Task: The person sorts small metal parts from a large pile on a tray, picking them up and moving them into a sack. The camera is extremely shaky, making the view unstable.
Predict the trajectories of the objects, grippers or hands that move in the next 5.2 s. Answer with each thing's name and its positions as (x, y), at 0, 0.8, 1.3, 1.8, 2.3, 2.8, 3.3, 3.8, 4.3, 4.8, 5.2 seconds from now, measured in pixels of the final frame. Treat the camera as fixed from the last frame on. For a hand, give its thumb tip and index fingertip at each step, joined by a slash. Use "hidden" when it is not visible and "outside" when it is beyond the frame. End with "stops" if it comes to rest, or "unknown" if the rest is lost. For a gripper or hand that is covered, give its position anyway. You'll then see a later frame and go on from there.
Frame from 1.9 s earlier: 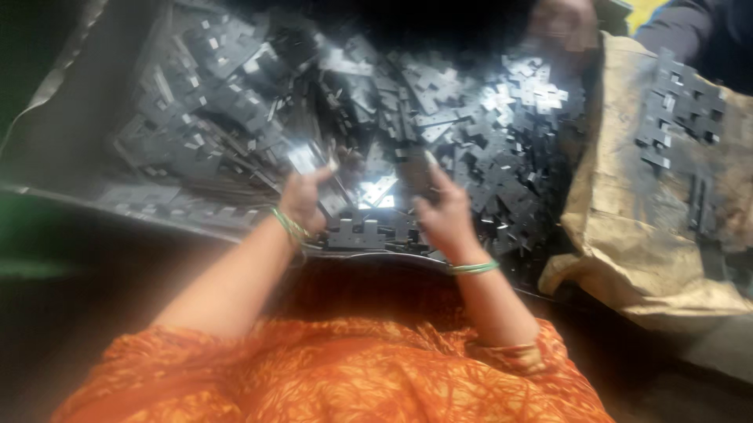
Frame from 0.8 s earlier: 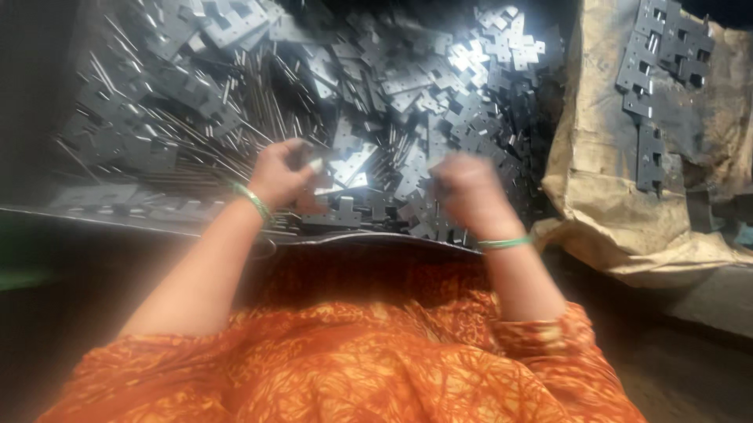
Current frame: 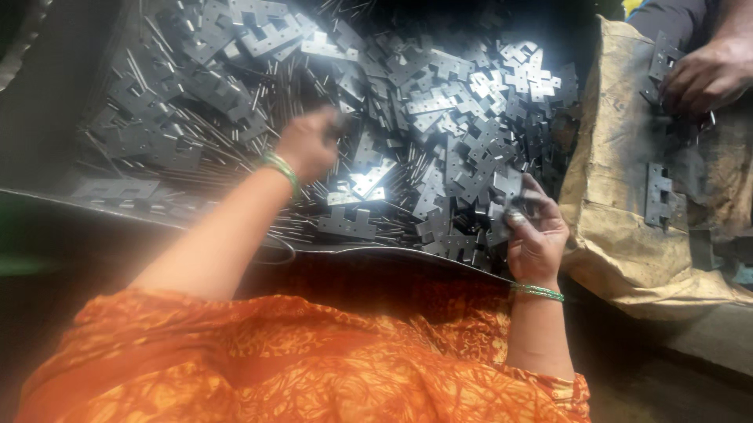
notched steel hinge plate: (507, 194) (398, 213) (488, 205) (710, 198) (671, 199) (671, 199) (671, 199) (671, 199) hidden hidden hidden
U-shaped metal rod tool: hidden hidden hidden hidden hidden (374, 155) (352, 106) (303, 117) (189, 2) (244, 81) (205, 60)
left hand: (323, 146)/(336, 122) (391, 184)/(407, 184) (286, 275)/(299, 220) (254, 235)/(268, 207) (408, 291)/(414, 291) (416, 295)/(425, 281) (311, 175)/(275, 133) (290, 168)/(264, 114) (43, 105)/outside (25, 109)/outside (2, 89)/outside
right hand: (517, 214)/(523, 197) (408, 224)/(412, 183) (497, 227)/(504, 192) (714, 207)/(713, 193) (393, 213)/(367, 203) (383, 186)/(366, 148) (366, 147)/(353, 116) (330, 168)/(319, 106) (200, 62)/(212, 16) (319, 113)/(296, 80) (292, 107)/(266, 54)

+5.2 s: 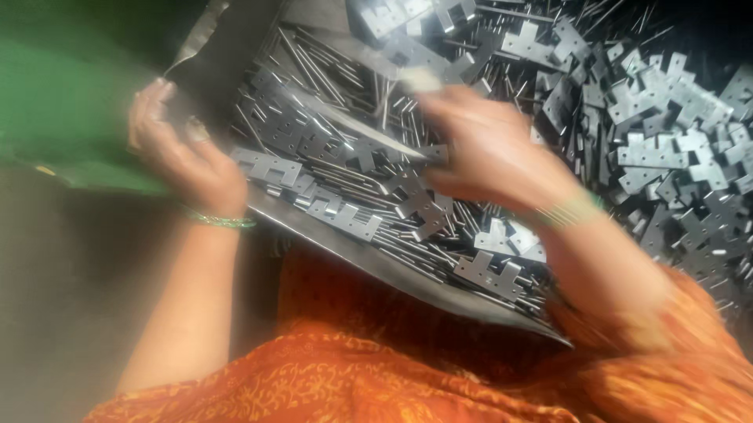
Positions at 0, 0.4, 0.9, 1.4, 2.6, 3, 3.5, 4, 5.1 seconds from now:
U-shaped metal rod tool: (365, 106) (279, 135) (277, 145) (293, 140) (307, 103) (497, 190) (356, 168) (523, 217) hidden
left hand: (192, 119)/(169, 88) (196, 128)/(176, 100) (186, 134)/(172, 106) (189, 132)/(171, 103) (206, 120)/(189, 95) (212, 115)/(187, 83) (220, 130)/(203, 99) (214, 114)/(193, 84) (474, 286)/(477, 254)
right hand: (440, 168)/(428, 105) (331, 194)/(303, 141) (337, 200)/(308, 148) (345, 182)/(335, 130) (380, 125)/(339, 82) (582, 238)/(554, 185) (412, 214)/(400, 162) (629, 248)/(582, 193) (460, 245)/(463, 196)

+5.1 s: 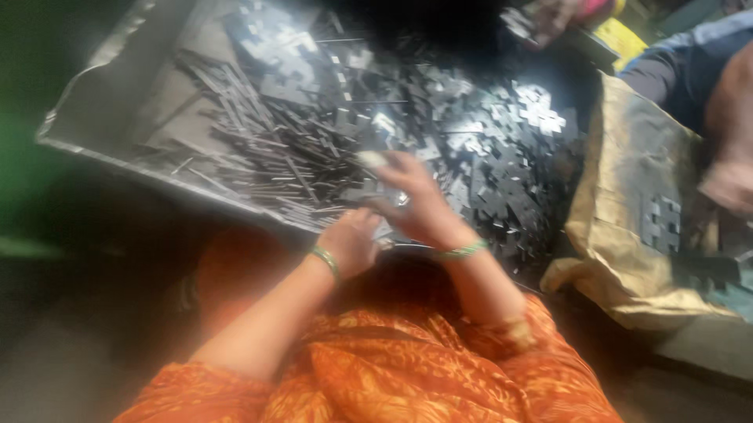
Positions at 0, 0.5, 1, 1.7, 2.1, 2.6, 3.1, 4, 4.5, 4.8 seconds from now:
notched steel hinge plate: hidden hidden (504, 253) (541, 253) (517, 249) (522, 230) (611, 230) (660, 234) hidden hidden
steel hinge leaf with pin: hidden hidden hidden hidden hidden hidden hidden (403, 125) (406, 159) (432, 247)
notched steel hinge plate: hidden hidden hidden hidden hidden hidden hidden (462, 215) (505, 240) (479, 230)
left hand: (385, 247)/(382, 223) (369, 179)/(367, 174) (387, 180)/(382, 168) (426, 238)/(422, 233) (432, 236)/(431, 232) (435, 224)/(437, 215) (446, 204)/(464, 167) (409, 142)/(418, 108) (411, 169)/(415, 161) (419, 211)/(440, 213)
right hand: (374, 206)/(371, 166) (487, 253)/(494, 231) (503, 262)/(506, 254) (543, 270)/(555, 259) (515, 264)/(520, 248) (517, 245)/(522, 225) (613, 234)/(611, 213) (473, 243)/(464, 227) (512, 244)/(513, 219) (480, 240)/(478, 215)

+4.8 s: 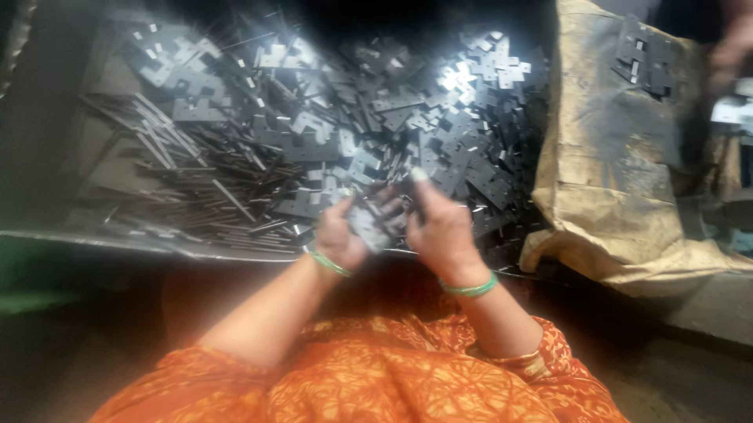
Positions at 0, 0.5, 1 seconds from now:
steel hinge leaf with pin: (369, 223) (587, 150) (631, 167)
notched steel hinge plate: (408, 197) (595, 152) (639, 172)
left hand: (350, 187)/(376, 184) (347, 220)/(328, 200) (345, 188)/(347, 178)
right hand: (415, 208)/(407, 181) (583, 176)/(590, 156) (442, 168)/(457, 152)

